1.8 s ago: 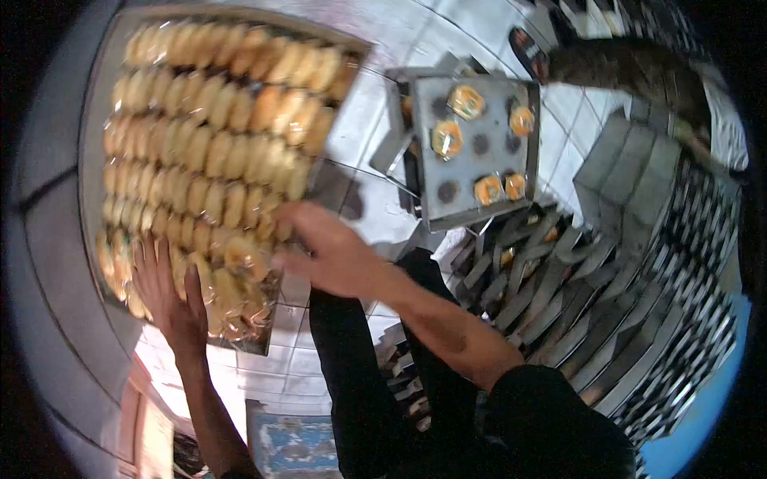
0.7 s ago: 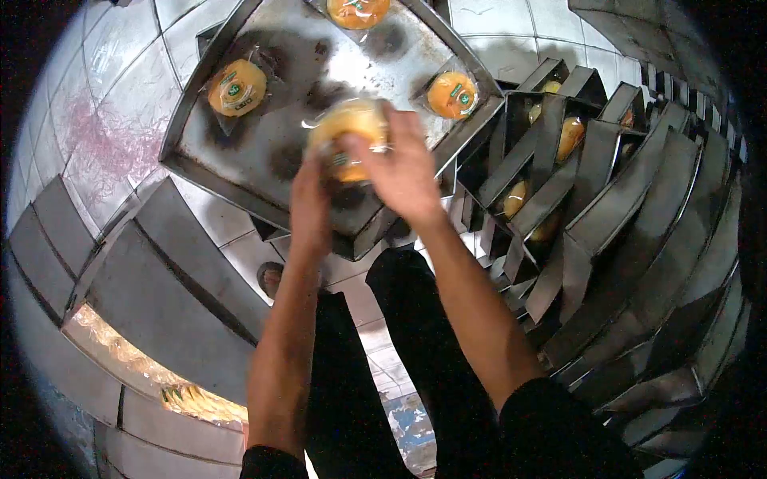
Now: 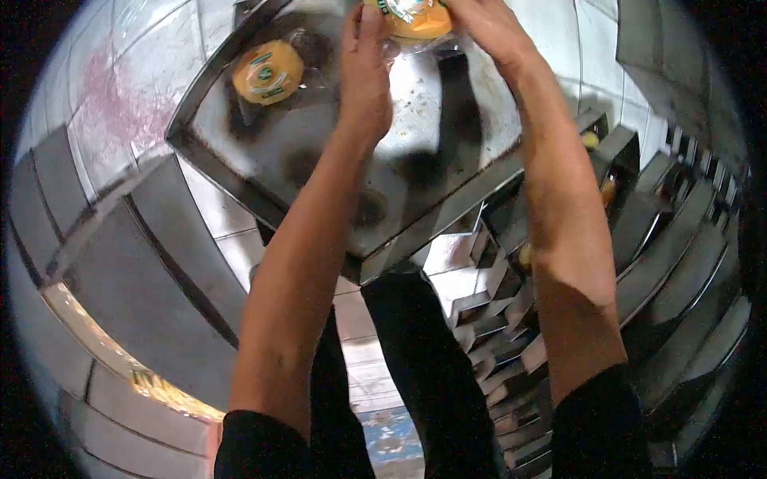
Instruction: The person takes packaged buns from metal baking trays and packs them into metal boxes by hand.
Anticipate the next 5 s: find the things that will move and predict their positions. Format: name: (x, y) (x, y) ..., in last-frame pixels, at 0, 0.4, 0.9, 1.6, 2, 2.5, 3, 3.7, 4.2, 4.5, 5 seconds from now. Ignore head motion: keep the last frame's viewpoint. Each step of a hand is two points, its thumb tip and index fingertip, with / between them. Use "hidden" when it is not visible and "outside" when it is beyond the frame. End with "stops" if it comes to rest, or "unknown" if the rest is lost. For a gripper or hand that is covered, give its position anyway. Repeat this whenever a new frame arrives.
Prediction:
stack of wrapped buns with green labels: (413, 17) (250, 92) (160, 314) (96, 398) outside (155, 398) (178, 376) stops
wrapped bun with green label: (101, 268) (101, 268) (101, 268) (101, 268) (101, 268) (101, 268) (101, 268) hidden (116, 352) (117, 366) (123, 373)
left hand: (370, 14)/(380, 2) (237, 52)/(267, 39) (150, 362)/(130, 256) unknown
right hand: outside (340, 53)/(308, 47) (245, 298)/(264, 180) outside/(197, 136) outside/(123, 462) (137, 392)/(132, 363) (183, 392)/(172, 379) unknown

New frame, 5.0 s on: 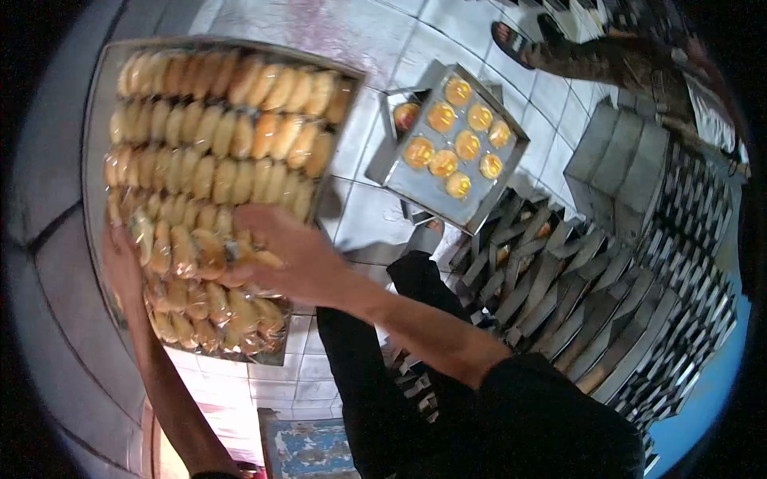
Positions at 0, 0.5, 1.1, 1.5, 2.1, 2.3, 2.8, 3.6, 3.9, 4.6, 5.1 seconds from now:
stack of wrapped buns with yellow labels: (458, 186) (463, 185) (479, 188) (476, 164) (451, 113) (480, 135) (111, 238) (243, 206) (271, 205) stops
stack of wrapped buns with yellow labels: (490, 166) (490, 166) (490, 166) (490, 166) (490, 166) (490, 166) (490, 166) (490, 166) (490, 166) (497, 163) (493, 131)
left hand: (121, 224)/(116, 217) (463, 168)/(453, 159) (449, 157)/(437, 153) (461, 164)/(458, 164) (446, 122)/(440, 116) (476, 153)/(455, 133) (117, 287)/(111, 269) (175, 227)/(157, 197) (254, 203)/(241, 177) (493, 151)/(485, 147) (490, 134)/(488, 130)
right hand: (253, 259)/(253, 215) (454, 195)/(465, 175) (482, 180)/(476, 179) (480, 162)/(482, 154) (467, 109)/(463, 103) (495, 142)/(485, 138) (110, 266)/(117, 232) (243, 209)/(266, 173) (342, 203)/(335, 175) (499, 154)/(508, 156) (503, 131)/(507, 119)

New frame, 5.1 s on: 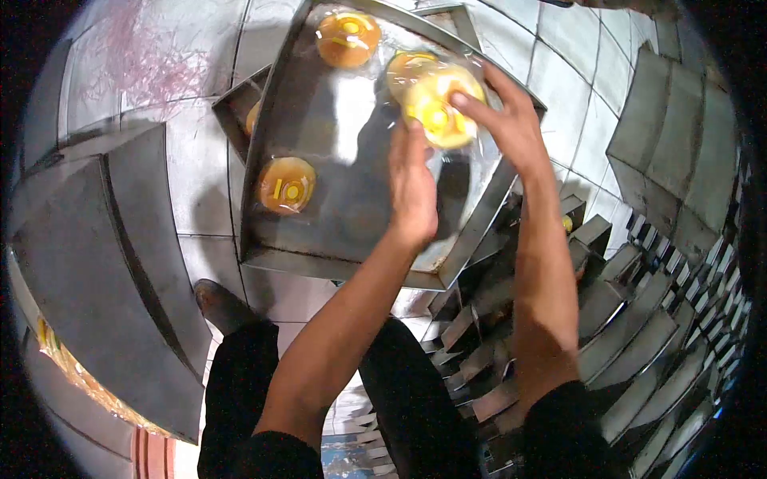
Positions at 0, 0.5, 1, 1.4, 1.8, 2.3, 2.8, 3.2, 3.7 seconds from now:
stack of wrapped buns with yellow labels: (442, 105) (338, 48) (314, 193) (135, 436) hidden hidden hidden hidden hidden
stack of wrapped buns with red labels: hidden hidden hidden hidden hidden hidden (128, 394) (342, 226) (320, 174)
left hand: (414, 118)/(425, 106) (302, 87)/(309, 65) (285, 227)/(268, 183) unknown
right hand: (456, 102)/(476, 70) (351, 26)/(364, 27) (364, 199)/(343, 177) outside/(166, 373) unknown

